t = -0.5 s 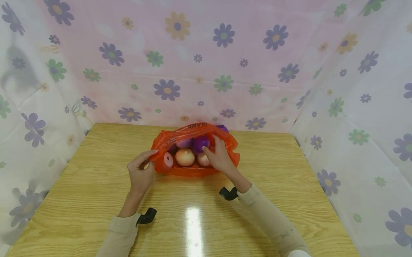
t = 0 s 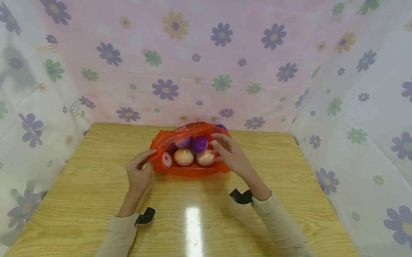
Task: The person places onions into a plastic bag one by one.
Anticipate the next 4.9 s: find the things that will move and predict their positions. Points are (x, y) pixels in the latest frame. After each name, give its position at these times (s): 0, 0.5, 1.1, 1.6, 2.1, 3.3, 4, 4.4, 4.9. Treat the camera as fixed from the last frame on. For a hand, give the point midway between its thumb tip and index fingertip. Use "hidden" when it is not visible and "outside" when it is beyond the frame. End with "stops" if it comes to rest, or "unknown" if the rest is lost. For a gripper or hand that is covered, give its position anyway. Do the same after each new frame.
purple onion: (221, 128) (221, 128) (221, 128) (221, 128) (220, 128) (225, 129) (231, 130) (232, 128) (219, 135)
right hand: (215, 139) (237, 127) (239, 134) (235, 134) (230, 130) (230, 130) (239, 130) (243, 128) (230, 134)

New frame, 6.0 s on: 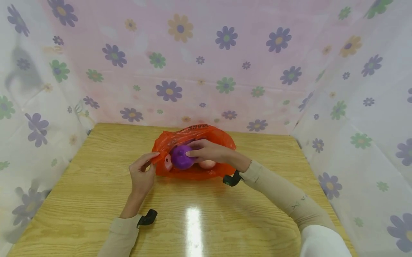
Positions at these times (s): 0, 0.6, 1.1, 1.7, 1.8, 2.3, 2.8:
purple onion: (183, 157) (182, 156) (176, 163) stops
right hand: (189, 153) (187, 150) (188, 151) (189, 152) (190, 151) (204, 143) (227, 137)

